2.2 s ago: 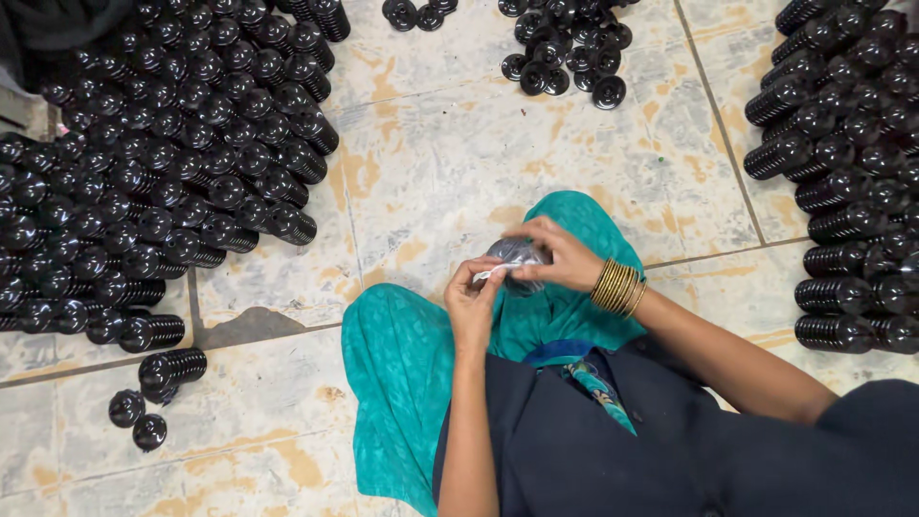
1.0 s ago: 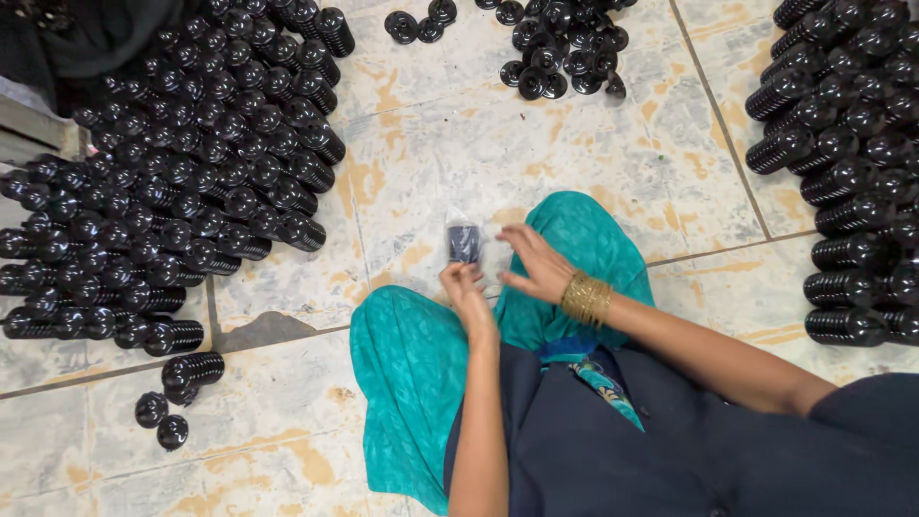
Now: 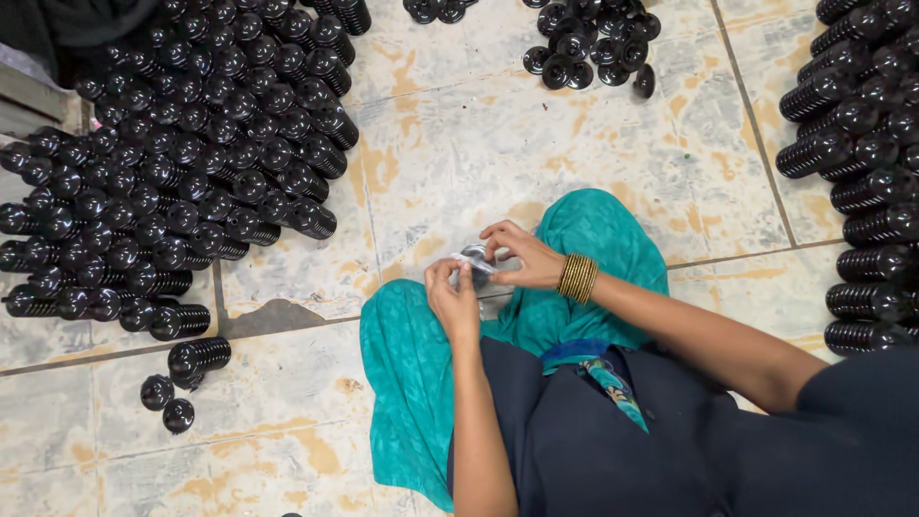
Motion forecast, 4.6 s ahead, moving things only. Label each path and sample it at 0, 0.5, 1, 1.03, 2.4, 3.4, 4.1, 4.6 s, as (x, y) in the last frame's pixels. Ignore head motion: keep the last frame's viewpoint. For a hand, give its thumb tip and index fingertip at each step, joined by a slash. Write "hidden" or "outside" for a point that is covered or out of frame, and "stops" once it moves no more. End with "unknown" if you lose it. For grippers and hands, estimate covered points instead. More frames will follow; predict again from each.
stack of black discs in a clear plastic bag: (480, 267) (492, 282) (495, 280) (496, 280) (508, 273) (560, 307) (498, 291) (509, 292)
left hand: (467, 264)/(460, 265) (468, 265)/(472, 268) (484, 284)/(490, 281) (486, 284)/(491, 281) (495, 302)/(506, 286) (485, 294)/(483, 299) (466, 285)/(474, 301) (487, 275)/(498, 284)
right hand: (495, 279)/(495, 263) (512, 264)/(511, 250) (540, 261)/(531, 254) (536, 263)/(529, 250) (568, 271)/(550, 263) (565, 240)/(563, 241) (544, 301)/(541, 298) (533, 309)/(529, 304)

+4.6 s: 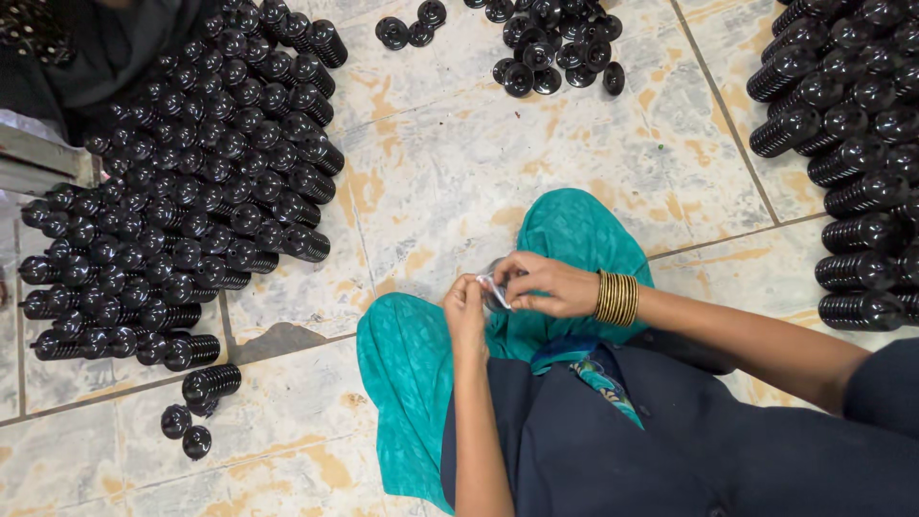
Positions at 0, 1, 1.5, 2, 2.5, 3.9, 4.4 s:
stack of black discs in a clear plastic bag: (495, 294) (502, 290) (506, 280) (521, 255) (520, 271) (517, 290) (520, 279)
left hand: (476, 280)/(487, 288) (462, 277)/(475, 275) (456, 281)/(462, 270) (516, 294)/(525, 298) (467, 287)/(480, 292) (490, 283)/(492, 285) (504, 290)/(501, 272)
right hand: (516, 308)/(513, 303) (522, 257)/(512, 257) (511, 305)/(501, 254) (521, 267)/(513, 219) (536, 240)/(522, 227) (517, 279)/(505, 258) (520, 307)/(513, 242)

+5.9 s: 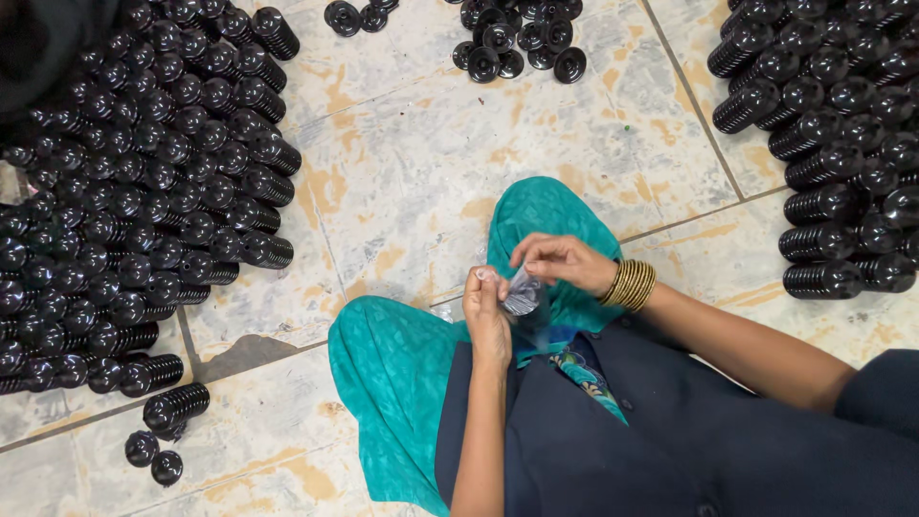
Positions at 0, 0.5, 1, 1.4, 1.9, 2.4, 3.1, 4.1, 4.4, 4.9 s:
stack of black discs in a clear plastic bag: (520, 294) (534, 326) (533, 336) (532, 335) (528, 333) (537, 331) (534, 335) (527, 326) (526, 328) (518, 322)
left hand: (486, 271)/(494, 281) (512, 305)/(525, 314) (520, 315)/(515, 313) (518, 314)/(512, 312) (517, 315)/(510, 317) (522, 321)/(520, 321) (523, 321)/(522, 320) (513, 318)/(508, 317) (515, 321)/(508, 319) (512, 323)/(512, 326)
right hand: (530, 267)/(531, 276) (535, 296)/(531, 301) (532, 321)/(517, 309) (533, 314)/(518, 292) (527, 321)/(519, 311) (527, 307)/(524, 301) (534, 323)/(535, 316) (528, 319)/(532, 314) (530, 320)/(534, 314) (526, 320)/(522, 312)

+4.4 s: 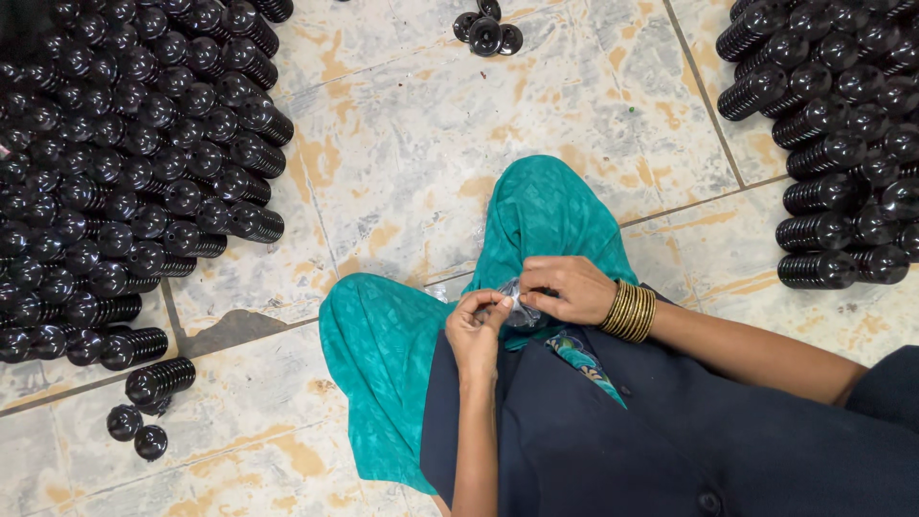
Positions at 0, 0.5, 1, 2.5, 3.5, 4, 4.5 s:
stack of black discs in a clear plastic bag: (523, 309) (514, 303) (513, 303) (536, 310) (491, 318) (429, 349) (420, 352)
left hand: (511, 302)/(504, 300) (508, 304)/(508, 306) (493, 303)/(494, 302) (522, 298)/(518, 299) (481, 315)/(476, 319) (421, 346)/(415, 351) (410, 351)/(394, 357)
right hand: (527, 301)/(531, 295) (523, 301)/(519, 293) (530, 303)/(532, 295) (527, 291)/(526, 286) (492, 314)/(482, 296) (430, 343)/(413, 322) (422, 351)/(411, 344)

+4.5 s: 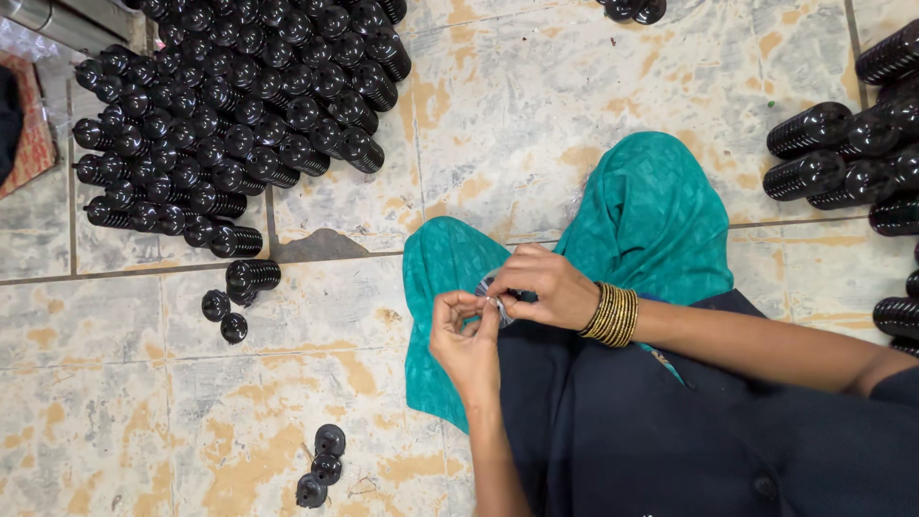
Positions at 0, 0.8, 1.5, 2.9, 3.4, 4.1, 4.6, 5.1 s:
stack of black discs in a clear plastic bag: (501, 303) (510, 302) (514, 286) hidden hidden hidden hidden hidden
left hand: (491, 300)/(475, 302) (498, 298)/(473, 285) (503, 300)/(491, 294) (508, 247)/(506, 241) (515, 267)/(512, 227) (531, 248)/(528, 212) (527, 303)/(521, 298) (539, 303)/(534, 303)
right hand: (504, 302)/(496, 293) (516, 298)/(514, 287) (530, 294)/(519, 277) outside (719, 248)/(741, 215) (733, 300)/(757, 264) (771, 277)/(773, 261) (609, 237)/(612, 192)

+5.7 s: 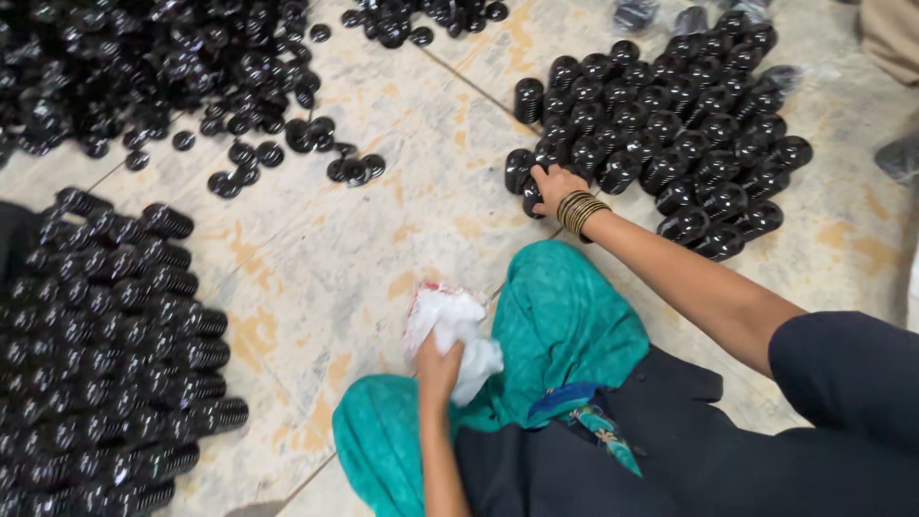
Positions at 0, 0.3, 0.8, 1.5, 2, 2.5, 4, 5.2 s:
stack of glossy black discs: (534, 198) (500, 240) (478, 300) stops
red and white packet of plastic bags: (442, 316) (408, 335) (440, 337) (461, 348) (422, 346) stops
bunch of whitish plastic bags: (475, 359) (441, 341) (476, 350) (533, 224) hidden hidden hidden hidden
clear empty plastic bag: hidden hidden hidden (430, 334) (457, 324) (488, 326) (530, 348) (508, 351)
left hand: (460, 340)/(450, 320) (425, 336)/(425, 339) (462, 344)/(456, 328) (446, 325)/(449, 327) (446, 325)/(456, 315) (463, 325)/(457, 313) (495, 329)/(484, 316) (489, 323)/(483, 312)
right hand: (530, 211)/(534, 174) (498, 255)/(495, 216) (482, 316)/(462, 282) (550, 232)/(552, 211) (594, 286)/(572, 272) (499, 298)/(494, 293) (504, 328)/(500, 318) (505, 312)/(500, 308)

